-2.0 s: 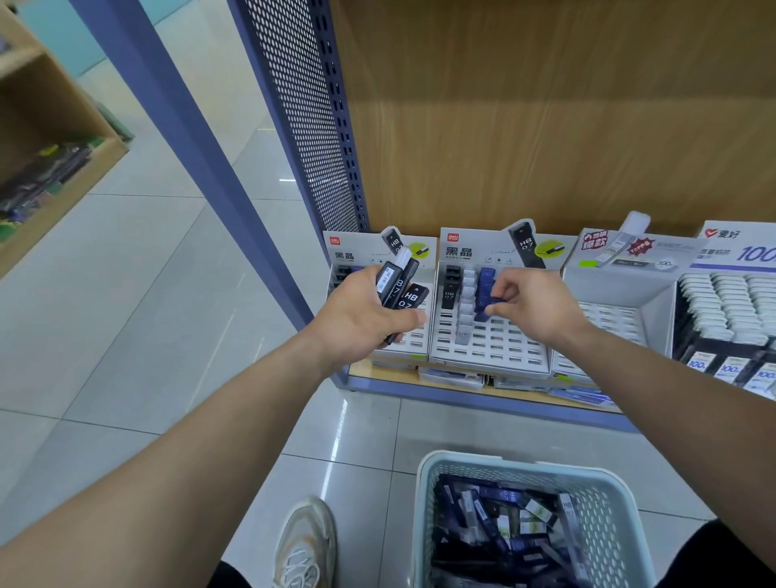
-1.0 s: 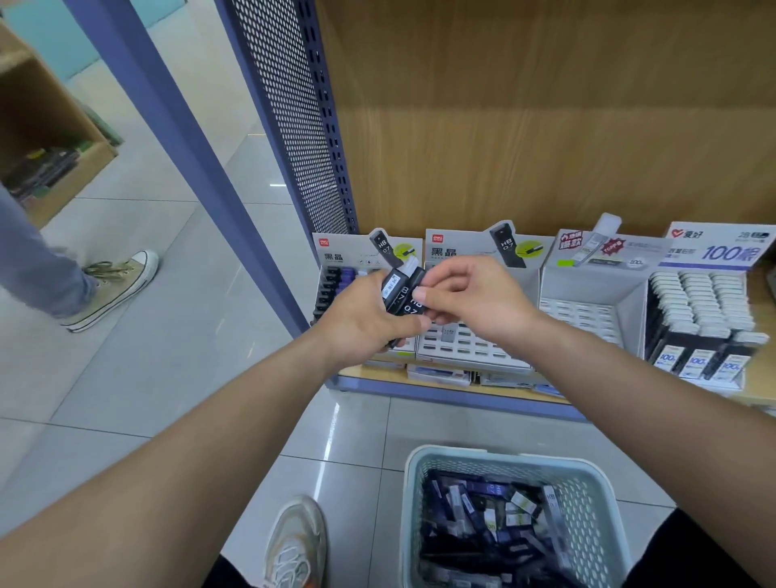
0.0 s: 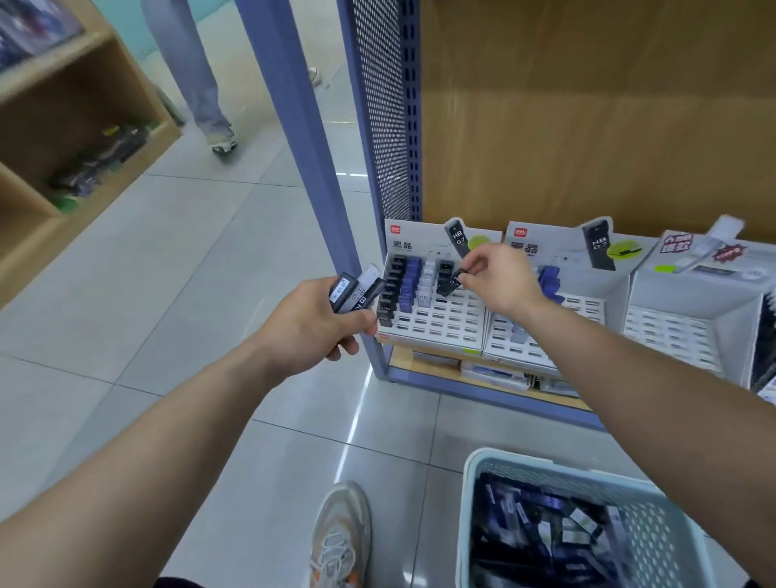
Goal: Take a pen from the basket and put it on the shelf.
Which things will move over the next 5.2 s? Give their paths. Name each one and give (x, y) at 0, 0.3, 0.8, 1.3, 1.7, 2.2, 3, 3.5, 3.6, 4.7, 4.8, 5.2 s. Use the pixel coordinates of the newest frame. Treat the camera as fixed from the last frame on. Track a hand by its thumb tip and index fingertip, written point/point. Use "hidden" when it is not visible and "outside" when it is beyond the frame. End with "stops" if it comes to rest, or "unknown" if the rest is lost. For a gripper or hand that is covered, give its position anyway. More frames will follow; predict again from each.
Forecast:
clear pencil lead case: (364, 284) (371, 280) (382, 283) (399, 283) (449, 297) (544, 303) (531, 337) (521, 339) stops
black pencil lead case: (369, 295) (376, 289) (386, 292) (404, 294) (423, 296) (447, 299) (449, 298) (449, 299) (447, 299) (522, 277) (536, 272) (601, 274)
black pencil lead case: (342, 291) (346, 288) (358, 289) (376, 288) (424, 298) (426, 295) (426, 293) (428, 294) (426, 293) (404, 302) (403, 304) (438, 309)
left hand: (368, 313)/(367, 313) (373, 310)/(372, 308) (383, 315)/(381, 311) (404, 315)/(401, 309) (452, 331)/(453, 323) (448, 316)/(449, 313) (452, 317)/(452, 309) (455, 319)/(453, 309) (454, 319)/(452, 307) (423, 330)/(428, 319) (422, 327)/(426, 319) (452, 331)/(458, 326)
right hand: (463, 276)/(462, 272) (461, 286)/(458, 282) (447, 285)/(441, 285) (439, 259)/(426, 258) (469, 280)/(473, 279) (557, 282)/(563, 280) (543, 332)/(548, 328) (526, 336)/(530, 336) (523, 335)/(530, 334) (537, 255)/(531, 248) (549, 249)/(543, 242) (614, 252)/(605, 242)

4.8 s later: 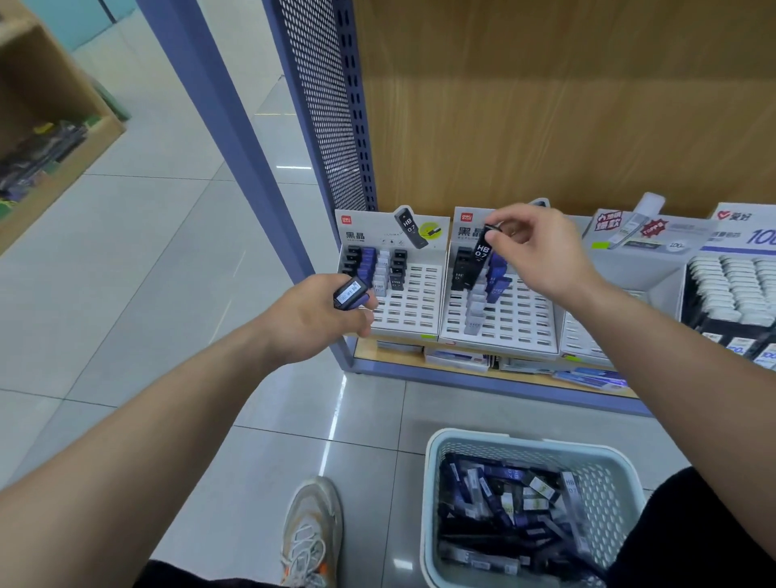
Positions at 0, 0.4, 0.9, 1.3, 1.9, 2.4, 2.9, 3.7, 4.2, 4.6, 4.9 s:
black pencil lead case: (479, 255) (537, 254) (512, 264) (512, 267) (512, 266) hidden hidden hidden hidden (514, 264) (514, 264)
blue pencil lead case: (359, 301) hidden hidden hidden (412, 300) (455, 299) (478, 281) (496, 264) (472, 255) (395, 279) (368, 297)
black pencil lead case: (349, 293) (383, 296) (407, 298) (405, 297) (401, 293) (443, 288) (428, 276) (431, 287) (383, 301) (319, 316) (310, 322)
left hand: (370, 315)/(373, 307) (400, 317)/(404, 311) (421, 317)/(427, 311) (421, 315)/(426, 309) (424, 315)/(421, 310) (474, 315)/(472, 311) (452, 288)/(452, 292) (452, 305)/(451, 302) (390, 323)/(400, 317) (309, 334)/(331, 333) (297, 344)/(315, 344)
right hand: (490, 231)/(483, 225) (551, 232)/(543, 222) (532, 252)/(525, 247) (530, 257)/(523, 253) (513, 252)/(510, 254) (464, 288)/(460, 278) (503, 272)/(494, 257) (509, 254)/(513, 235) (480, 242)/(483, 230) (401, 269)/(399, 261) (377, 292)/(373, 285)

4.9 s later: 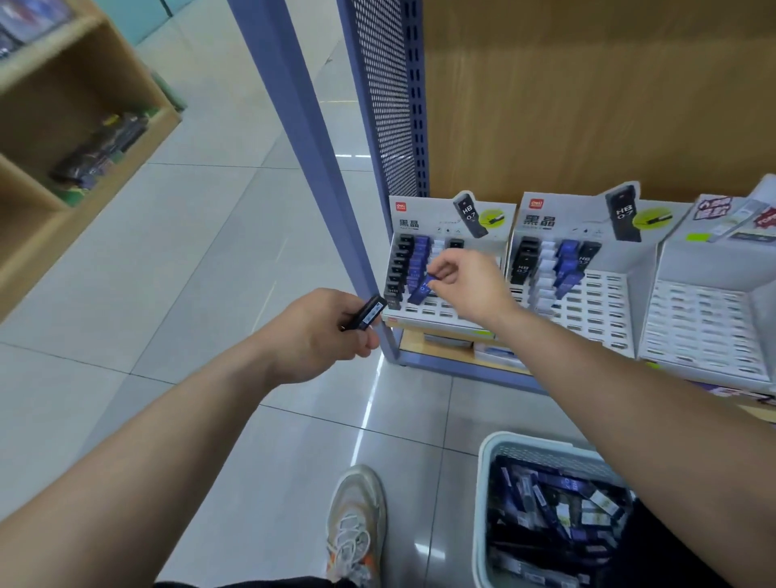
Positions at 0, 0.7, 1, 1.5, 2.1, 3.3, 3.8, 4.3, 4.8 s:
black pencil lead case: (366, 314) (361, 304) (380, 301) (410, 294) (466, 279) (448, 280) stops
left hand: (353, 337)/(372, 338) (357, 320)/(357, 310) (381, 318)/(377, 309) (414, 298)/(402, 274) (404, 319)/(400, 291) (454, 355)/(449, 330) (555, 544)/(538, 493) (580, 580)/(566, 533) outside/(558, 523)
right hand: (432, 284)/(429, 276) (404, 276)/(397, 271) (388, 271)/(389, 292) (425, 307)/(437, 301) (469, 264)/(477, 259) (495, 321)/(496, 298) (703, 516)/(702, 469) (707, 553)/(713, 544) (706, 547)/(703, 553)

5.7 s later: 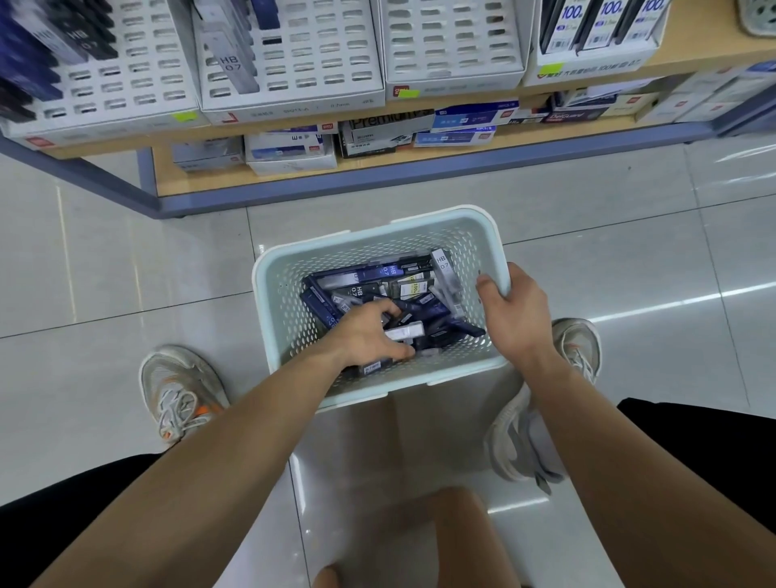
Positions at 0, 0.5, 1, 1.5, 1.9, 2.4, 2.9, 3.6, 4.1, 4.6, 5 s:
clear pencil lead case: hidden hidden hidden (387, 332) (394, 328) (423, 305) (455, 272) (313, 195) (32, 50) (3, 30) (9, 36)
clear pencil lead case: hidden (402, 327) (387, 298) (388, 274) (387, 269) (378, 269) (363, 251) (7, 203) outside outside outside
black pencil lead case: hidden hidden hidden (400, 265) (399, 262) (395, 265) (386, 247) (67, 178) outside outside outside
black pencil lead case: hidden hidden hidden hidden hidden hidden hidden (110, 239) outside outside outside
bunch of pencil lead cases: (388, 339) (385, 342) (372, 327) (377, 313) (376, 311) (373, 320) (355, 307) (64, 375) outside outside outside
left hand: (413, 352)/(399, 316) (407, 355)/(390, 316) (400, 329)/(379, 294) (415, 299)/(394, 282) (418, 291)/(397, 281) (412, 287)/(396, 279) (408, 282)/(382, 263) (159, 277)/(129, 237) outside outside outside
right hand: (485, 274)/(486, 289) (486, 273)/(486, 288) (487, 275)/(487, 286) (449, 292)/(453, 278) (391, 323)/(403, 296) (417, 301)/(422, 279) (450, 253)/(421, 234) (290, 122)/(299, 92) (66, 13)/(69, 0) (37, 14)/(28, 8) (31, 20)/(22, 15)

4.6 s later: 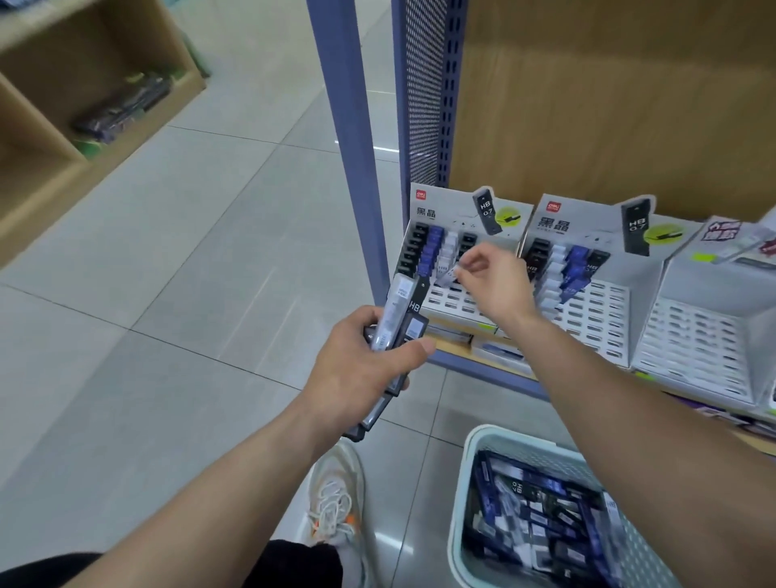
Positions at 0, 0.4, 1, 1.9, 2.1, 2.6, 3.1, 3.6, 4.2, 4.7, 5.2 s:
clear pencil lead case: (392, 313) (390, 315) (416, 321) (634, 284) (643, 298) (648, 272) (626, 275) (621, 274) (612, 274) (620, 274) (620, 274)
black pencil lead case: (412, 308) (409, 310) (436, 317) (541, 359) (529, 353) (529, 340) (527, 343) (528, 340) (524, 341) (547, 351) (584, 360)
black pencil lead case: (412, 331) (410, 333) (436, 342) (546, 383) (533, 377) (533, 362) (533, 365) (533, 363) (529, 363) (550, 376) (576, 394)
bunch of pencil lead cases: (382, 384) (379, 386) (401, 388) (499, 416) (490, 411) (492, 400) (492, 400) (493, 398) (488, 398) (503, 409) (521, 430)
left hand: (431, 342)/(408, 330) (429, 343)/(407, 330) (454, 353)/(431, 336) (567, 399)/(537, 379) (556, 393)/(526, 374) (553, 376)/(526, 361) (552, 379)/(523, 363) (552, 377)/(524, 360) (547, 376)/(520, 358) (572, 392)/(542, 370) (600, 417)/(570, 387)
right hand: (458, 267)/(460, 267) (452, 267)/(446, 262) (453, 265)/(443, 272) (679, 257)/(682, 252) (667, 277)/(665, 283) (664, 268)/(673, 257) (653, 268)/(647, 258) (644, 270)/(638, 260) (630, 264)/(618, 258) (590, 304)/(576, 311) (615, 322)/(616, 329)

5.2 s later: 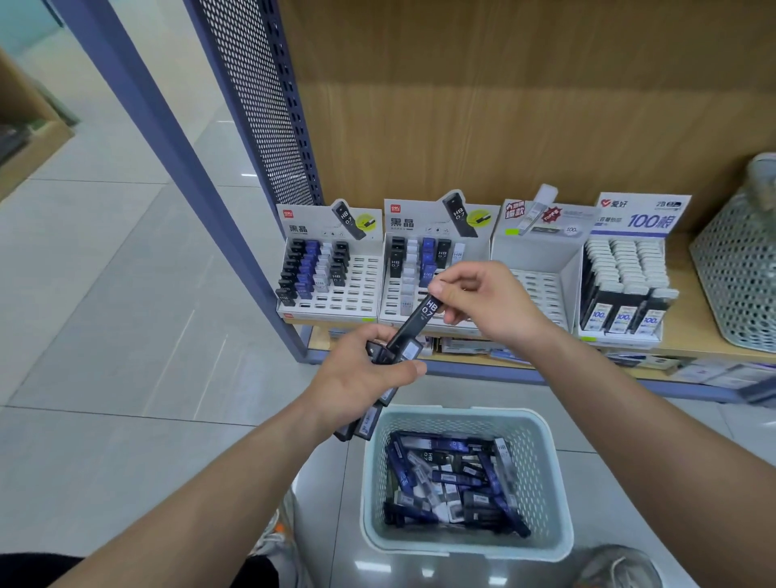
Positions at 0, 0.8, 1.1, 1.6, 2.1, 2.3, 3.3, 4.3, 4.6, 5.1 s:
black pencil lead case: (415, 324) (394, 267) (394, 268) (392, 269) (391, 269) (390, 271) (390, 271) hidden hidden hidden
black pencil lead case: (410, 352) (347, 345) (336, 345) (335, 347) (336, 345) (346, 345) (408, 345) (342, 276) (340, 281) (335, 282)
bunch of pencil lead cases: (372, 390) (324, 383) (312, 384) (311, 386) (312, 384) (320, 386) (369, 382) (278, 390) (266, 389) (264, 398)
left hand: (426, 364)/(407, 348) (367, 344)/(351, 338) (355, 344)/(340, 338) (354, 345)/(336, 338) (356, 343)/(339, 335) (366, 345)/(349, 336) (419, 346)/(399, 347) (315, 357)/(294, 374) (298, 353)/(279, 370) (300, 361)/(279, 376)
right hand: (429, 289)/(429, 294) (402, 250)/(401, 249) (401, 254)/(398, 249) (398, 260)/(395, 255) (394, 260)/(391, 248) (371, 301)/(364, 309) (403, 327)/(400, 331) (353, 270)/(344, 261) (353, 275)/(342, 269) (338, 278)/(328, 275)

